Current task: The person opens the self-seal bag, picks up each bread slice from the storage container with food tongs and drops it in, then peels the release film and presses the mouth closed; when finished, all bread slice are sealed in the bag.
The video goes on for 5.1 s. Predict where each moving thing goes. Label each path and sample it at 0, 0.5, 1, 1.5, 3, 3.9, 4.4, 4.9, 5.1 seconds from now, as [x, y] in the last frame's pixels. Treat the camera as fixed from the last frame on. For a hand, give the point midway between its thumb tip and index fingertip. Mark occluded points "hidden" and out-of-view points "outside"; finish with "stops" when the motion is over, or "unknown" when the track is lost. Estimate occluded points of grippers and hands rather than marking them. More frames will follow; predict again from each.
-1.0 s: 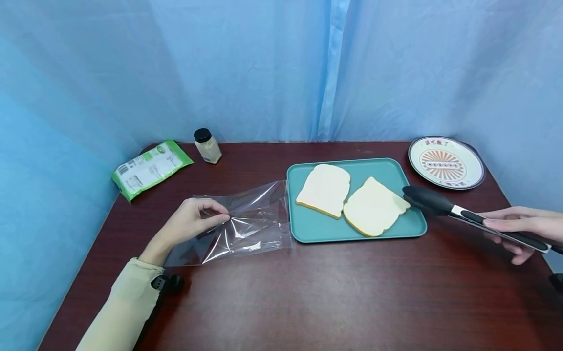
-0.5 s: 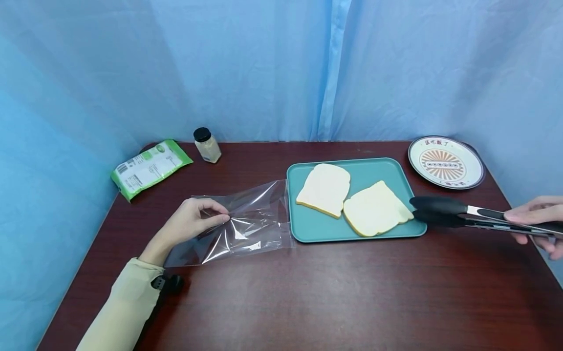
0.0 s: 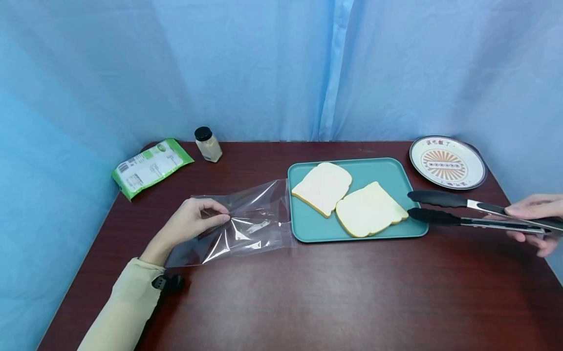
black and steel food tongs: [486, 215] [479, 221] [470, 214] [465, 213] [443, 208] [433, 213] [422, 214] [409, 210] [403, 212]
clear self-seal plastic bag: [235, 225] [234, 225] [232, 227] [229, 229] [225, 227] [206, 206] [221, 208] [227, 216] [229, 218]
white bread slice: [370, 211] [368, 210] [360, 203] [352, 201] [340, 192] [325, 169] [308, 169] [303, 172] [303, 178]
white bread slice: [322, 188] [321, 188] [313, 185] [306, 184] [293, 181] stops
teal plastic tray: [357, 200] [356, 199] [347, 195] [340, 193] [328, 189] stops
left hand: [234, 217] [233, 217] [235, 217] [233, 218] [231, 213] [202, 192] [215, 196] [224, 198] [226, 199]
right hand: [498, 217] [491, 226] [482, 221] [472, 221] [450, 216] [439, 222] [424, 219] [415, 219] [406, 219]

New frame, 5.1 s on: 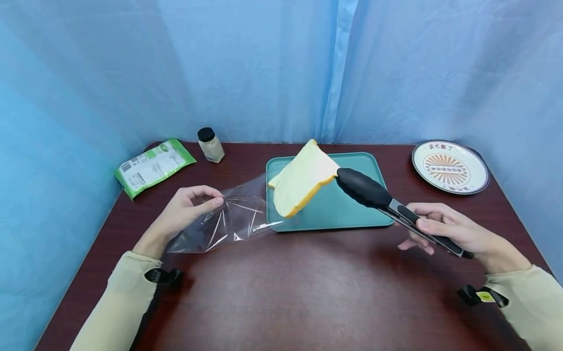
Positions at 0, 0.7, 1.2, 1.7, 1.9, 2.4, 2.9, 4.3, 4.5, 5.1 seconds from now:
black and steel food tongs: [405, 214] [388, 227] [388, 235] [387, 239] [388, 237] [390, 239] [370, 208] [355, 227] [353, 227] [335, 225]
clear self-seal plastic bag: [230, 218] [227, 222] [228, 224] [225, 227] [226, 227] [228, 227] [227, 228] [241, 227] [243, 227] [249, 228]
white bread slice: [304, 179] [288, 202] [291, 217] [290, 221] [291, 219] [289, 223] [288, 223] [276, 218] [273, 219] [261, 222]
left hand: [228, 200] [231, 204] [229, 207] [246, 214] [252, 216] [246, 213] [245, 216] [256, 210] [260, 210] [267, 208]
right hand: [408, 222] [397, 235] [399, 242] [399, 246] [399, 244] [404, 243] [389, 216] [379, 237] [375, 238] [357, 236]

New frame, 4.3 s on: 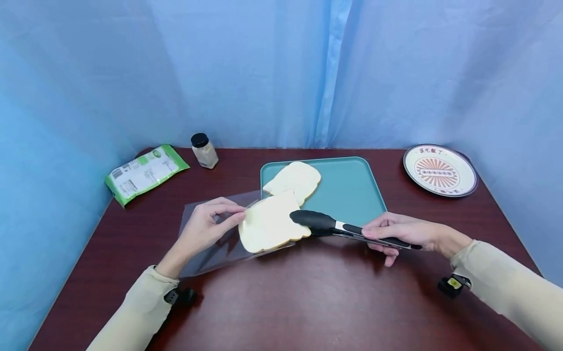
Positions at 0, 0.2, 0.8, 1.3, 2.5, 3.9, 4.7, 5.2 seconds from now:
black and steel food tongs: [350, 230] [348, 230] [331, 229] [318, 232] [307, 231] [313, 229] [307, 230] [302, 234]
clear self-seal plastic bag: [236, 232] [238, 233] [244, 234] [244, 235] [242, 233] [252, 230] [246, 231] [245, 233]
white bread slice: [271, 223] [269, 224] [256, 227] [247, 232] [239, 229] [246, 225] [239, 227] [235, 230]
left hand: [251, 215] [255, 215] [262, 212] [263, 214] [249, 221] [255, 212] [249, 213] [251, 210]
right hand: [373, 240] [370, 241] [352, 239] [337, 241] [324, 240] [330, 238] [325, 240] [320, 244]

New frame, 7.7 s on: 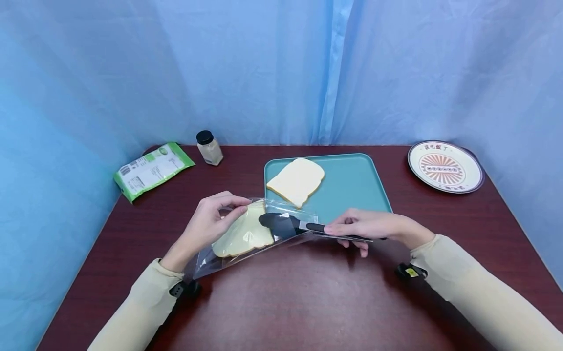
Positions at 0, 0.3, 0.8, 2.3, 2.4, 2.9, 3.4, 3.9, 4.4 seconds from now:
black and steel food tongs: [315, 228] [332, 227] [383, 189] [354, 186] [355, 188] [353, 189] [354, 191] [364, 190] [393, 198]
white bread slice: [243, 232] [244, 231] [240, 233] [232, 245] stops
white bread slice: [296, 181] [296, 181] [296, 181] [296, 181] [296, 181] [296, 181] [294, 182] [297, 181] [308, 185]
right hand: [338, 238] [348, 231] [395, 199] [361, 193] [362, 193] [361, 196] [368, 202] [370, 198] [399, 211]

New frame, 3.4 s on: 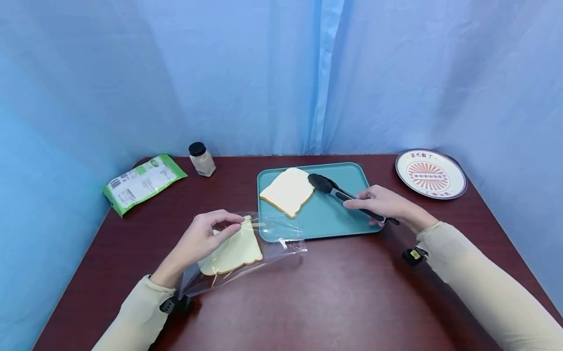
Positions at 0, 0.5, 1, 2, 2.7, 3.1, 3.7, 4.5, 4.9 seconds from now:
black and steel food tongs: [346, 198] [355, 197] [383, 204] [397, 241] [378, 260] [384, 240] [377, 239] [371, 248] [368, 248]
white bread slice: [288, 191] [290, 189] [301, 194] [313, 227] [294, 239] [293, 240] [286, 249] [285, 250] [280, 241]
left hand: [247, 225] [245, 223] [243, 222] [248, 227] [252, 233] stops
right hand: [359, 209] [361, 205] [389, 217] [408, 252] [386, 270] [394, 248] [393, 246] [385, 256] [380, 255]

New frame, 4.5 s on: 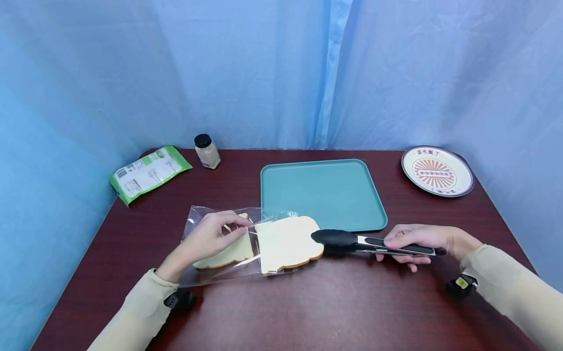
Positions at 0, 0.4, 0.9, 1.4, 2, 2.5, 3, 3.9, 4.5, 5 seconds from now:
black and steel food tongs: [375, 244] [372, 243] [358, 248] [344, 250] [327, 251] [323, 244] [324, 244] [324, 244] [319, 242] [311, 249]
clear self-seal plastic bag: [238, 245] [237, 245] [240, 246] [238, 246] [239, 246] [241, 246] [244, 245] [248, 243] stops
white bread slice: [289, 244] [283, 235] [273, 241] [262, 244] [247, 248] [241, 247] [239, 245] [240, 241] [241, 228] [236, 242]
left hand: [254, 228] [252, 227] [252, 224] [249, 223] [251, 223] [253, 224] [255, 221] stops
right hand: [389, 251] [384, 250] [370, 256] [357, 257] [341, 259] [337, 254] [338, 254] [341, 255] [330, 248] [327, 259]

